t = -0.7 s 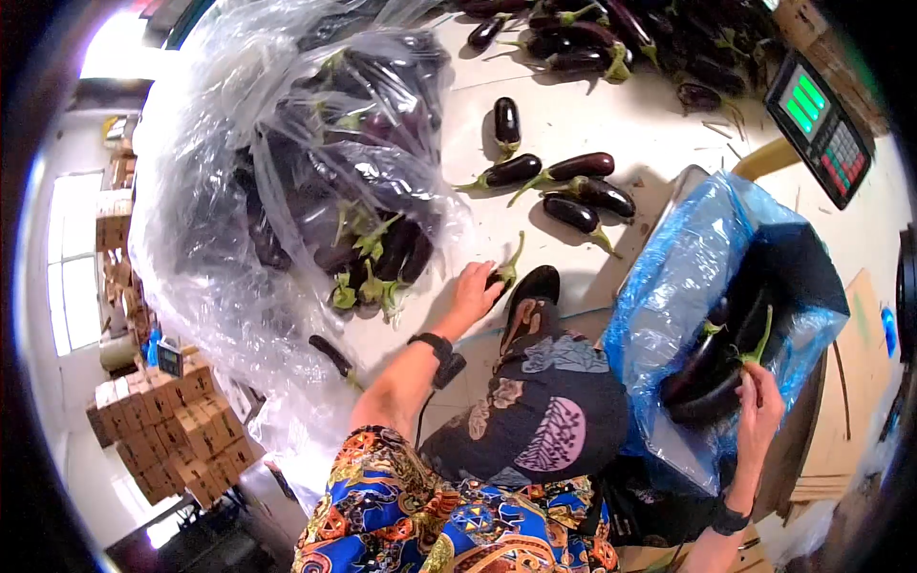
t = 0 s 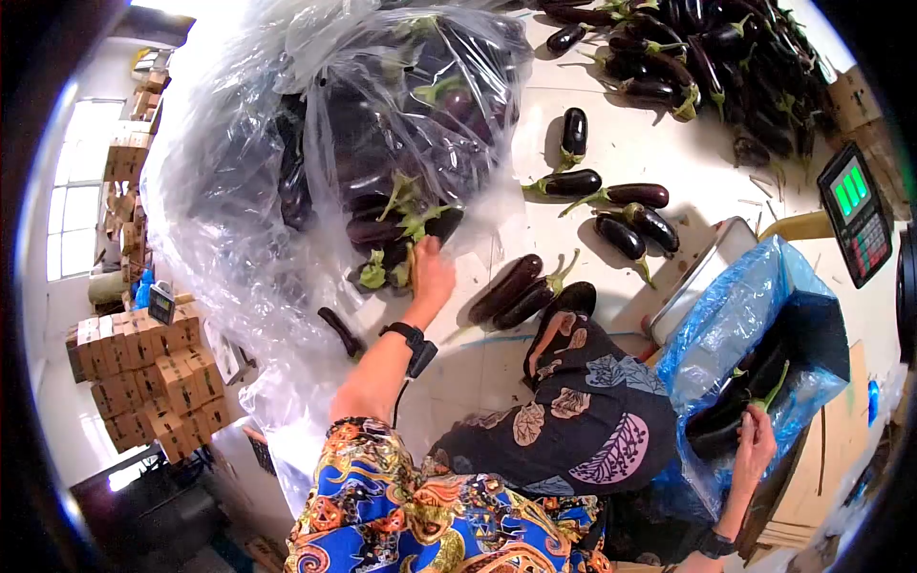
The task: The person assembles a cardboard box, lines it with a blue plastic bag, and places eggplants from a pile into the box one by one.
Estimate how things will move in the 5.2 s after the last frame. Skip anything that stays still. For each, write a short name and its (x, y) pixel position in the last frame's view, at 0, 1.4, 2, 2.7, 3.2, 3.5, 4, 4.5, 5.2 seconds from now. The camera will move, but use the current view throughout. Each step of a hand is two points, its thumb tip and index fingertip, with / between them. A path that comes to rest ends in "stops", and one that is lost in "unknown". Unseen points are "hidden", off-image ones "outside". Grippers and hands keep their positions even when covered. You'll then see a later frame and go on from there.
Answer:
large plump purple eggplant with long green stem: (438, 229) (417, 259) (781, 397) (718, 415) (723, 410) (723, 410) (723, 410) (745, 428) (755, 467)
slender reddish-purple eggplant: (506, 288) (506, 288) (506, 288) (506, 288) (506, 288) (506, 288) (509, 292) (576, 274) (749, 405)
left hand: (455, 270)/(446, 248) (347, 204)/(369, 196) (850, 271)/(846, 286) (769, 389)/(767, 365) (763, 250)/(750, 236) (514, 277)/(512, 272) (495, 319)/(488, 294) (565, 288)/(559, 261) (759, 404)/(779, 353)
right hand: (748, 419)/(749, 411) (751, 428)/(750, 416) (765, 430)/(775, 418) (752, 424)/(770, 408) (763, 416)/(777, 405) (739, 394)/(785, 374) (735, 400)/(758, 369) (781, 428)/(793, 407) (793, 469)/(802, 444)

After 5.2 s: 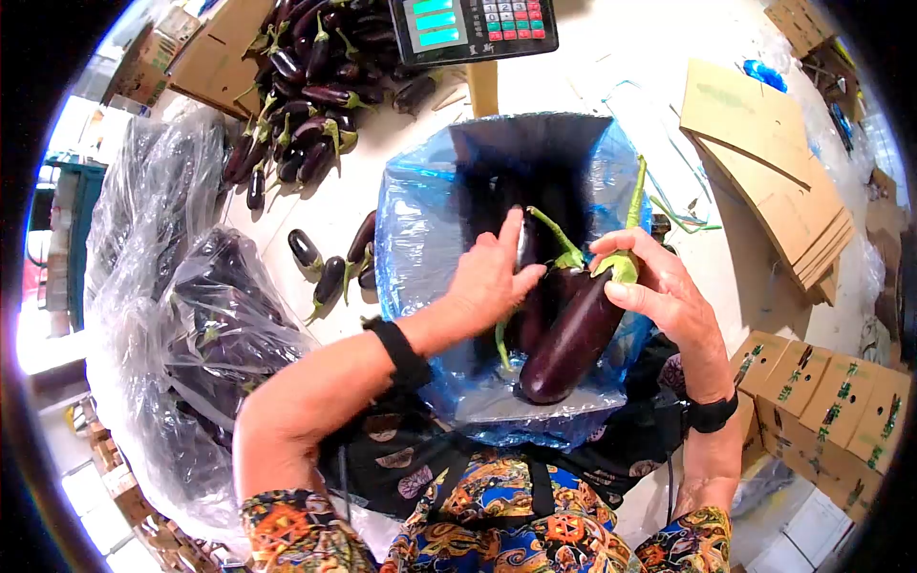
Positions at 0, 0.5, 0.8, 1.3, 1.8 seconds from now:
large plump purple eggplant with long green stem: (576, 332) (558, 330) (501, 319) stops
left hand: (541, 271)/(513, 213) (524, 235)/(519, 209) (472, 233)/(471, 206) (471, 246)/(473, 214) (468, 223)/(477, 194)
right hand: (610, 290)/(601, 252) (573, 276)/(567, 243) (482, 284)/(498, 248) (504, 284)/(496, 229) (644, 196)/(646, 181)

